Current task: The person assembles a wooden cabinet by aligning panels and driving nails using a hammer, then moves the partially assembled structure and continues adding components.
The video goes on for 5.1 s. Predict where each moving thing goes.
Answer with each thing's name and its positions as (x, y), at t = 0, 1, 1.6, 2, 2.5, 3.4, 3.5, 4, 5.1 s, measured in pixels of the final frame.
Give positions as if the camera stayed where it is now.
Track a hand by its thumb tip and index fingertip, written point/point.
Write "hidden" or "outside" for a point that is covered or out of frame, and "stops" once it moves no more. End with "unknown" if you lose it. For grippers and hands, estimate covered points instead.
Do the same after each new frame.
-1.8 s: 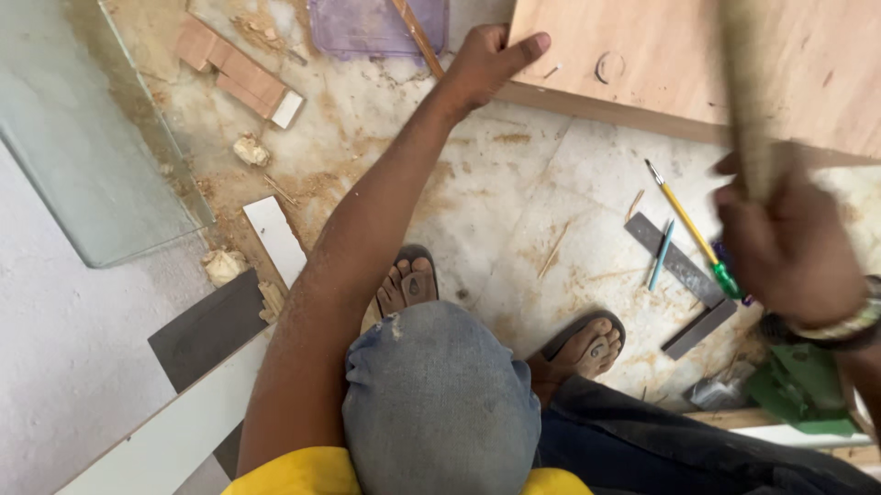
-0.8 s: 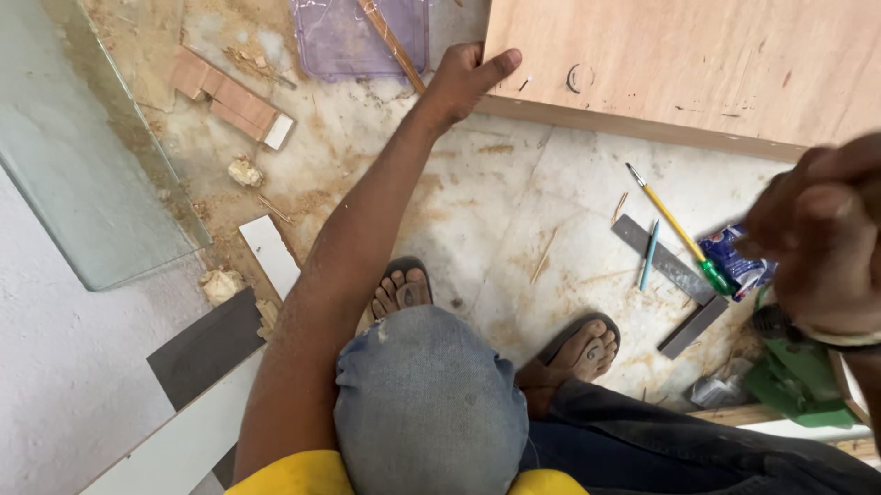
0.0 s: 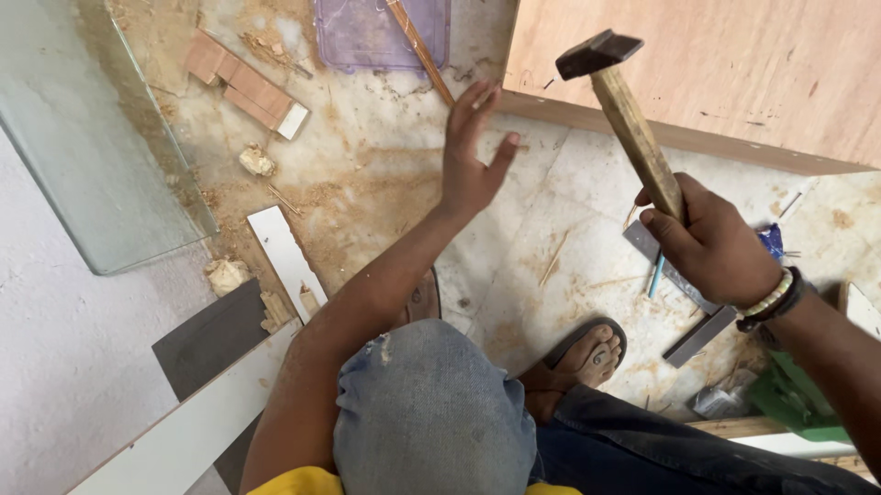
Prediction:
wooden-handled hammer: (633, 127) (879, 206) (619, 125) (638, 123) (631, 122) (745, 61) outside (594, 144) (600, 135)
left hand: (516, 133)/(492, 84) (530, 47)/(524, 81) (531, 39)/(523, 70) (543, 109)/(532, 81) (539, 110)/(535, 86) (534, 111)/(530, 86) stops
right hand: (646, 217)/(643, 208) (683, 197)/(682, 187) (657, 193)/(665, 194) (654, 201)/(654, 201) (658, 196)/(659, 196) (706, 184)/(705, 177) (694, 184)/(692, 171) (649, 189)/(659, 189) (659, 173)/(669, 176)

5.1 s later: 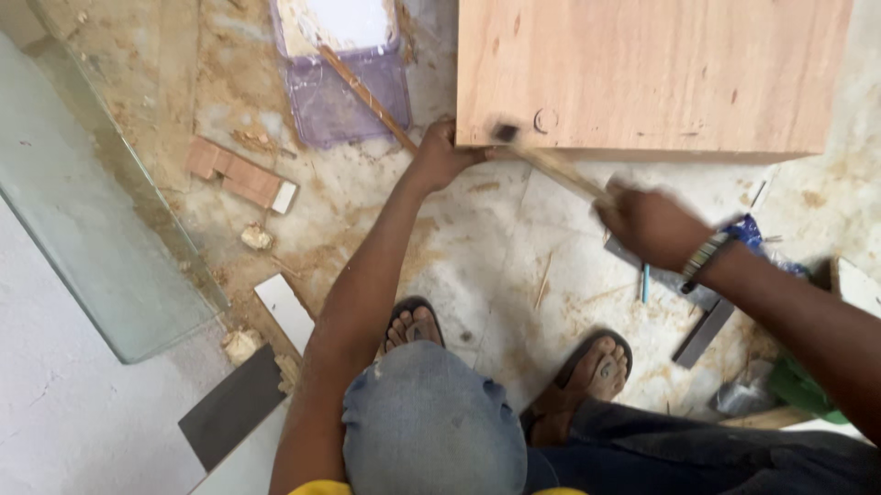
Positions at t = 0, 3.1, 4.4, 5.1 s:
wooden-handled hammer: (555, 168) (563, 303) stops
small steel nail: hidden hidden (688, 234) (665, 228)
left hand: (492, 151)/(488, 129) (657, 166)/(705, 98) (692, 239)/(684, 234) (675, 232)/(669, 225)
right hand: (607, 196)/(620, 195) (799, 241)/(801, 236) (679, 247)/(693, 245) (645, 255)/(657, 243)

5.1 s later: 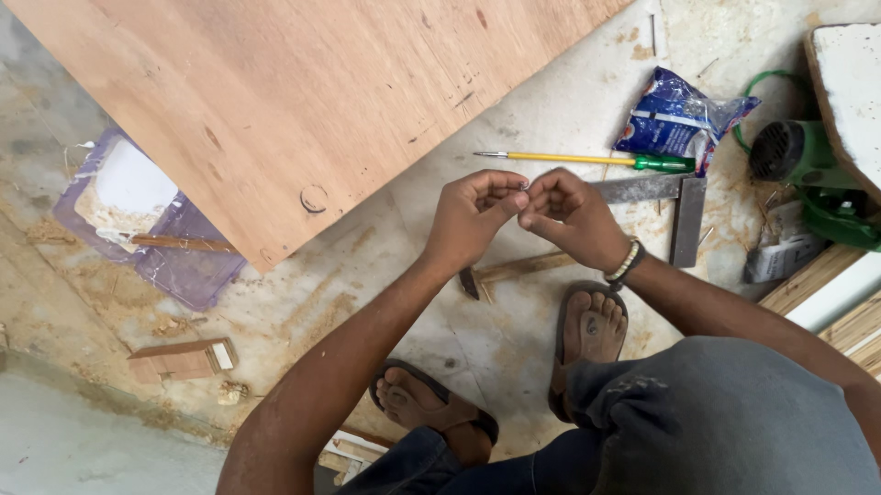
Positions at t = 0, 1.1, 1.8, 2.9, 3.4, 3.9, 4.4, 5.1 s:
wooden-handled hammer: (523, 267) (722, 244) (635, 141) (608, 136) (660, 128) (614, 155) (597, 155) (699, 130)
small steel nail: (524, 188) (524, 48) (530, 58) (534, 64) (532, 68) (533, 68) (530, 76) (529, 75)
left hand: (525, 199)/(524, 185) (522, 56)/(530, 48) (525, 65)/(532, 58) (532, 70)/(533, 67) (536, 74)/(541, 61) (534, 92)/(535, 74) (533, 92)/(535, 73) (535, 97)/(543, 58)
right hand: (527, 223)/(532, 202) (766, 352)/(743, 311) (661, 278)/(665, 246) (637, 253)/(645, 223) (675, 263)/(679, 214) (643, 274)/(651, 233) (626, 256)/(642, 241) (690, 269)/(689, 231)

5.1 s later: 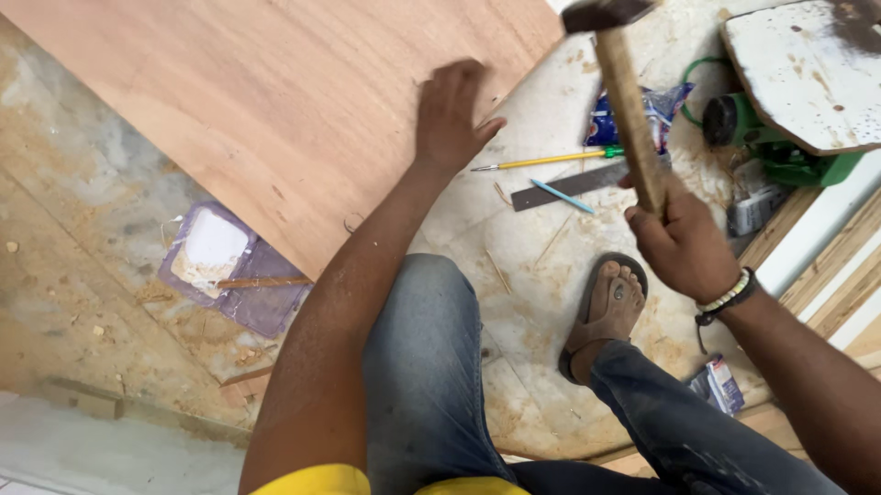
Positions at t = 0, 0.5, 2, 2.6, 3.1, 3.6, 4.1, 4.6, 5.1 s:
wooden-handled hammer: (629, 113) (565, 130) hidden (537, 142) (655, 197) (649, 272) (544, 173) (537, 158) (521, 128)
left hand: (502, 113)/(501, 85) (495, 115)/(444, 44) (493, 111)/(445, 42) (494, 113)/(444, 45) (495, 112)/(445, 44) (494, 117)/(447, 49) (492, 118)/(443, 49) stops
right hand: (631, 212)/(627, 186) (570, 232)/(573, 216) (521, 240)/(518, 229) (523, 242)/(519, 236) (540, 236)/(537, 230) (543, 235)/(540, 231) (522, 217)/(524, 221) (543, 212)/(539, 216) (523, 232)/(520, 231)

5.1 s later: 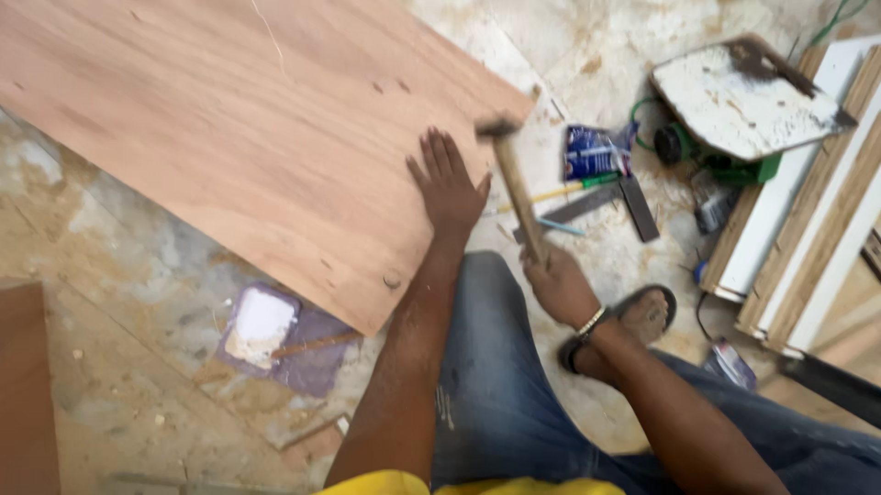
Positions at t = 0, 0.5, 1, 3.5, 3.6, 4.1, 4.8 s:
wooden-handled hammer: (516, 188) (624, 170) (626, 183) (581, 254) (581, 254) (577, 270) (565, 180)
right hand: (535, 268)/(532, 268) (578, 265)/(572, 260) (571, 242)/(568, 237) (583, 111)/(576, 115) (582, 186)/(579, 187) (592, 282)/(596, 276) (566, 223)/(575, 204)

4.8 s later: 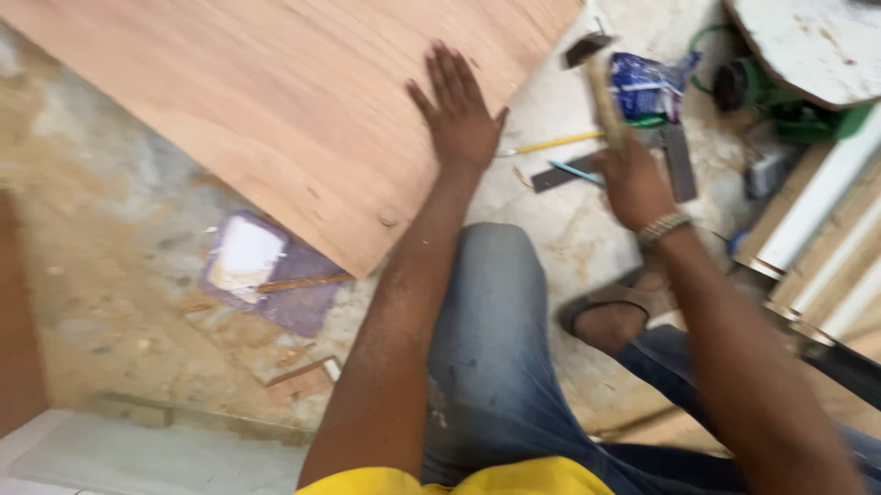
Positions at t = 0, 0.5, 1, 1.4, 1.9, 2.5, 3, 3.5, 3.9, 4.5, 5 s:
wooden-handled hammer: (603, 99) (748, 234) (684, 278) (710, 288) (714, 278) (641, 242) (539, 176) (532, 203) (569, 189) (520, 209) (552, 165)
small steel nail: (604, 29) (604, 29) (604, 29) (603, 24) (602, 19) (463, 148) (464, 143) (469, 145) (472, 150) (474, 157) (468, 150)
left hand: (507, 105)/(450, 48) (517, 151)/(482, 66) (672, 81)/(649, 95) (629, 4)/(626, 34) (604, 28)/(592, 30) (465, 155)/(464, 144) (460, 151)/(459, 145) (464, 153)/(463, 147) stops
right hand: (596, 157)/(610, 135) (758, 275)/(775, 264) (700, 314)/(697, 289) (716, 323)/(713, 307) (720, 311)/(719, 306) (671, 271)/(669, 260) (578, 258)/(567, 237) (569, 276)/(559, 247) (575, 275)/(564, 246) (563, 273)/(559, 255) (588, 266)/(584, 249)

